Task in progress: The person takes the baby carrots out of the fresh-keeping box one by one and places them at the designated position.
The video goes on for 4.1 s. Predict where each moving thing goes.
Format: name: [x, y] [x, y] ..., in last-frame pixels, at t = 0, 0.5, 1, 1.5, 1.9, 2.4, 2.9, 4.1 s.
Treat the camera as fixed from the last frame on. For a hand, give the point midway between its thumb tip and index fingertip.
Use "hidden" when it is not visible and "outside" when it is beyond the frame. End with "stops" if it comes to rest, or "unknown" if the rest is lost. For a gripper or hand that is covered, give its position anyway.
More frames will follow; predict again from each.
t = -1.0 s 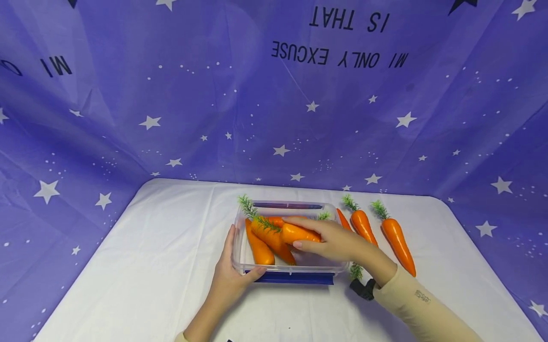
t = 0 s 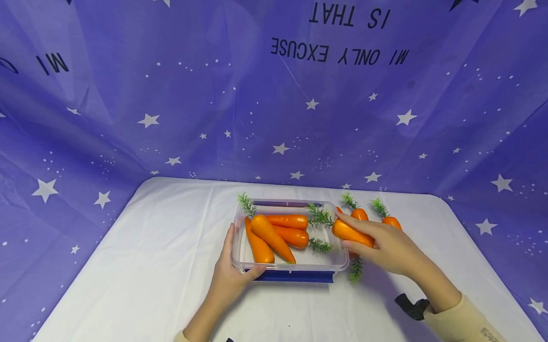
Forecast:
orange carrot with green top: [355, 237] [405, 231] [431, 230] [427, 238] [426, 239] [426, 243] [429, 251] [425, 256]
right hand: [341, 230] [392, 216] [420, 216] [417, 227] [416, 228] [414, 229] [418, 233] [418, 219]

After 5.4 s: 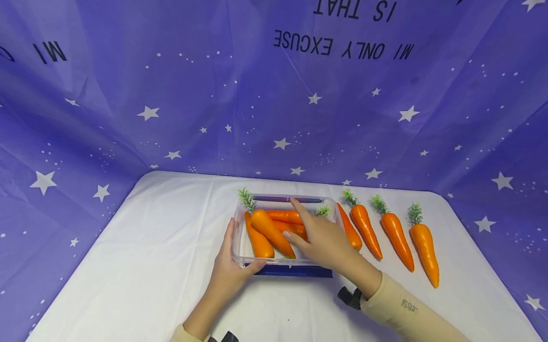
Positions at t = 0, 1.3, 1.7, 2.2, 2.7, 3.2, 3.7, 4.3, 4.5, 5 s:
orange carrot with green top: [272, 233] [267, 227] [267, 227] [267, 227] [263, 228] [262, 229] [262, 228] [266, 220] [271, 218] [284, 214]
right hand: [286, 216] [256, 220] [255, 219] [255, 220] [252, 219] [249, 220] [248, 219] [254, 212] [260, 210] [275, 204]

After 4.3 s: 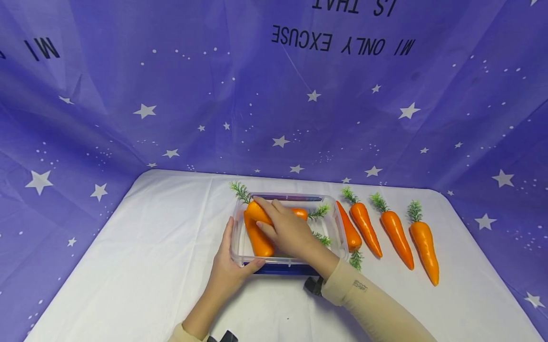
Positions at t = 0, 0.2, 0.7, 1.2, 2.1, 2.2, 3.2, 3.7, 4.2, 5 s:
orange carrot with green top: [265, 219] [270, 217] [284, 213] [313, 221] [370, 270] [371, 276] [376, 291] [377, 298] [383, 302] [383, 302]
right hand: [253, 211] [259, 209] [274, 203] [302, 209] [361, 252] [361, 258] [361, 270] [361, 272] [364, 271] [318, 213]

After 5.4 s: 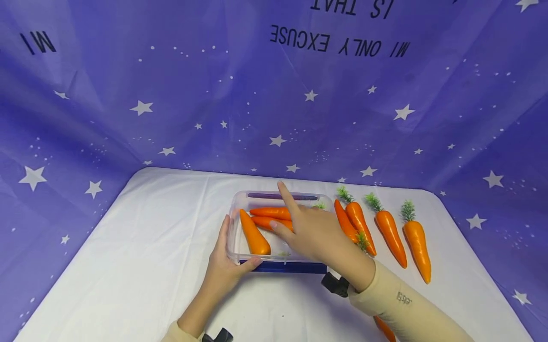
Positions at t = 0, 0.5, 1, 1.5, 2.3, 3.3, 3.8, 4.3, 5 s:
orange carrot with green top: [254, 235] [254, 235] [254, 235] [253, 233] [257, 232] [274, 217] [297, 209] [344, 224] [391, 270]
right hand: [272, 204] [250, 205] [244, 218] [242, 226] [246, 224] [262, 204] [289, 196] [334, 212] [377, 256]

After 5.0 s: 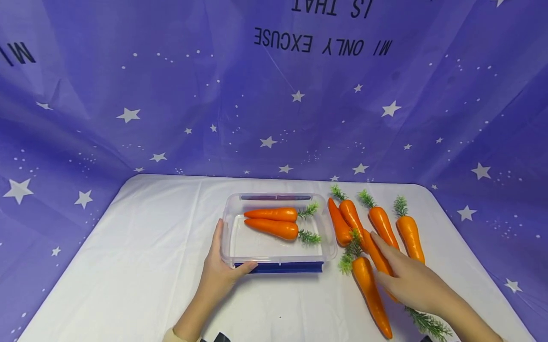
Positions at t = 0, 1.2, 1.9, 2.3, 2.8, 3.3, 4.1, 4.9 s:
orange carrot with green top: [383, 266] [396, 289] [395, 286] [395, 290] [396, 291] [394, 279] stops
right hand: [369, 253] [382, 276] [381, 274] [380, 275] [382, 276] [364, 234] [274, 224] [263, 231]

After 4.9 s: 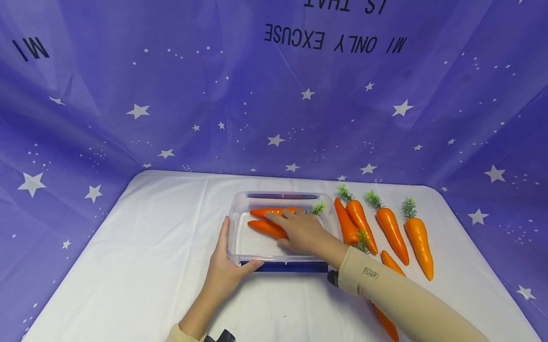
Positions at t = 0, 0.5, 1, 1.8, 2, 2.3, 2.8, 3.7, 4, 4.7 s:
dark orange carrot with green top: [275, 230] [273, 237] [271, 237] [270, 236] [274, 231] [280, 221] [307, 219] [406, 256] [424, 271] [432, 288]
right hand: [269, 229] [268, 237] [264, 241] [262, 237] [263, 230] [274, 222] [297, 217] [394, 252] [416, 267] [419, 285]

